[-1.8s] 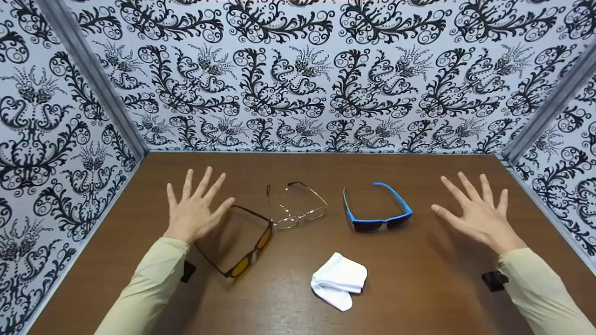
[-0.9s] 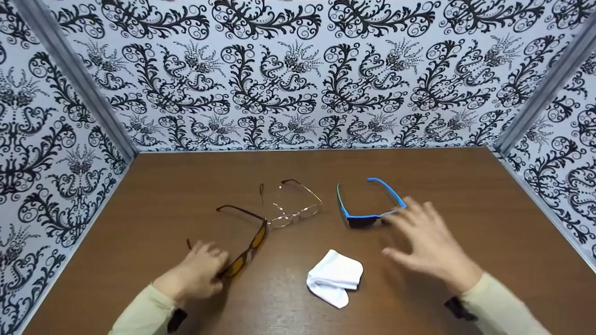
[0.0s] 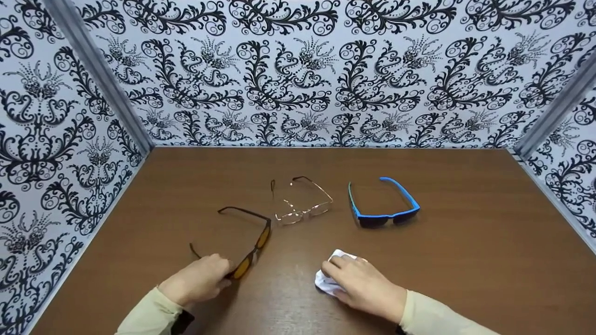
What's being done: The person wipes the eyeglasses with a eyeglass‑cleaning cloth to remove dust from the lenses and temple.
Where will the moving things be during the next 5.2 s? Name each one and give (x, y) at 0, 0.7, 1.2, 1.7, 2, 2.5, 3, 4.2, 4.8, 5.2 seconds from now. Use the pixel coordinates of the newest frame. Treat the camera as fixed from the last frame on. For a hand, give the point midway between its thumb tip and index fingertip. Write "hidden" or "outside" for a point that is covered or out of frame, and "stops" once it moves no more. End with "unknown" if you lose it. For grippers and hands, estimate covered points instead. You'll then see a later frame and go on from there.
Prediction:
dark-framed sunglasses with amber lenses: (253, 251) (248, 251) (255, 234) (292, 212) (317, 204) (341, 198) (348, 192) (352, 193) (348, 190) (351, 194)
white cleaning cloth: (332, 274) (336, 270) (347, 250) (351, 239) (348, 228) (348, 211) (350, 203) (355, 203) (348, 211) (341, 214)
left hand: (232, 286) (213, 278) (220, 263) (262, 242) (290, 233) (317, 228) (331, 228) stops
right hand: (332, 286) (340, 269) (352, 248) (358, 237) (356, 227) (355, 211) (353, 207) (355, 207) (352, 216) (347, 218)

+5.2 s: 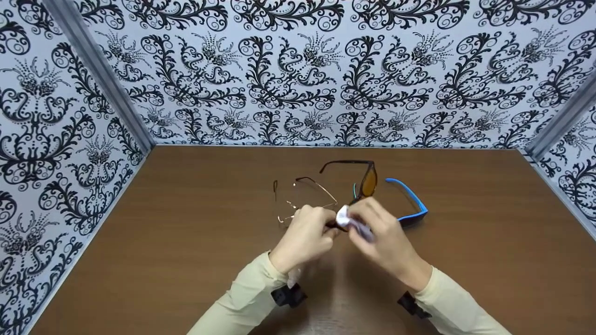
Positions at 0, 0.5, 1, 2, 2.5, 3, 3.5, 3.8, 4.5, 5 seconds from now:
dark-framed sunglasses with amber lenses: (357, 197) (357, 197) (355, 200) (362, 214) (364, 223) (364, 220) (367, 223) (368, 226) (367, 220) (366, 230)
white cleaning cloth: (346, 219) (359, 211) (354, 230) (375, 204) (392, 199) (374, 215) (398, 212) (389, 193) (364, 220) (394, 206)
left hand: (334, 234) (335, 236) (332, 236) (337, 250) (332, 254) stops
right hand: (352, 222) (359, 216) (359, 232) (380, 208) (392, 201) (378, 218) (402, 204) (392, 202) (360, 232) (399, 207)

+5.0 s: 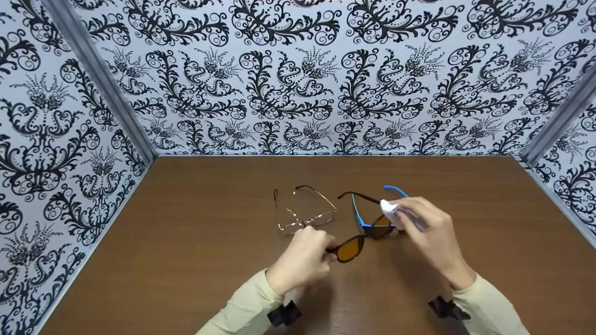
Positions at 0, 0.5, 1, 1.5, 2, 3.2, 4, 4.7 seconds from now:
dark-framed sunglasses with amber lenses: (365, 235) (355, 198) (360, 198) (359, 188) (356, 188) (360, 211) (361, 213) (367, 217)
white cleaning cloth: (391, 211) (375, 238) (360, 227) (359, 214) (353, 213) (333, 226) (340, 227) (345, 229)
left hand: (332, 259) (339, 238) (343, 233) (340, 227) (332, 227) (342, 242) (346, 244) (350, 246)
right hand: (396, 212) (385, 231) (372, 226) (369, 218) (359, 217) (340, 234) (347, 233) (351, 234)

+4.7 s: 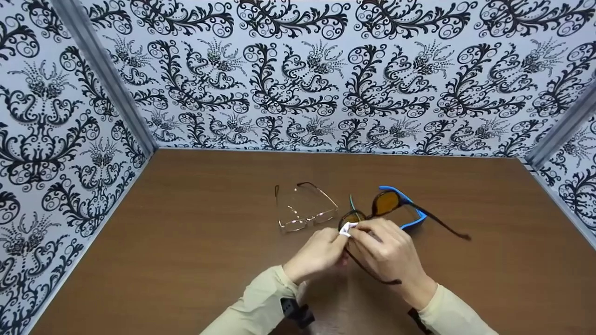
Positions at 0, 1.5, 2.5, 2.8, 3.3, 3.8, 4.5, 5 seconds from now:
white cleaning cloth: (347, 229) (350, 232) (376, 213) (382, 207) (382, 219) (394, 214) (396, 215) (385, 218)
right hand: (354, 234) (356, 239) (382, 216) (387, 207) (390, 215) (400, 216) (402, 212) (388, 217)

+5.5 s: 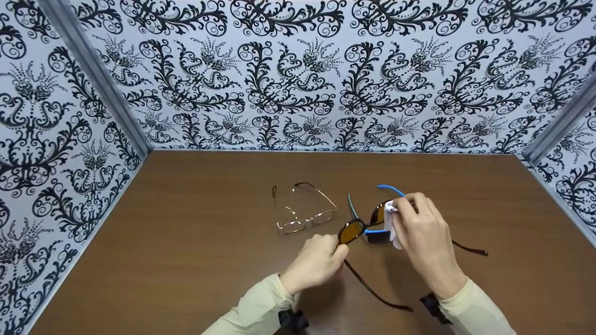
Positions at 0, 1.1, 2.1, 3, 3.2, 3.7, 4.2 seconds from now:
dark-framed sunglasses with amber lenses: (368, 226) (352, 212) (333, 212) (338, 216) (345, 222) (357, 232) (350, 222)
white cleaning cloth: (390, 221) (378, 233) (412, 241) (393, 261) (392, 247) (397, 235) (395, 251)
left hand: (342, 255) (338, 240) (304, 241) (310, 244) (316, 247) (326, 253) (320, 240)
right hand: (394, 214) (391, 222) (426, 235) (404, 256) (405, 242) (408, 229) (403, 248)

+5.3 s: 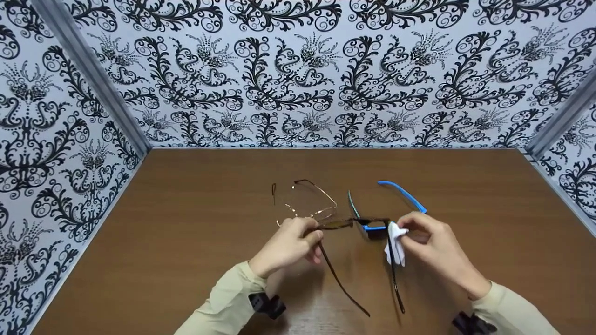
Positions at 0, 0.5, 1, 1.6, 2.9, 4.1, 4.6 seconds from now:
dark-framed sunglasses with amber lenses: (354, 221) (355, 224) (355, 223) (354, 226) (332, 208) (350, 222) (344, 212)
white cleaning cloth: (396, 243) (406, 223) (393, 231) (384, 242) (380, 276) (379, 226) (375, 231)
left hand: (324, 242) (327, 244) (328, 243) (325, 245) (306, 230) (324, 254) (323, 247)
right hand: (400, 236) (420, 219) (411, 225) (400, 236) (393, 268) (391, 222) (389, 225)

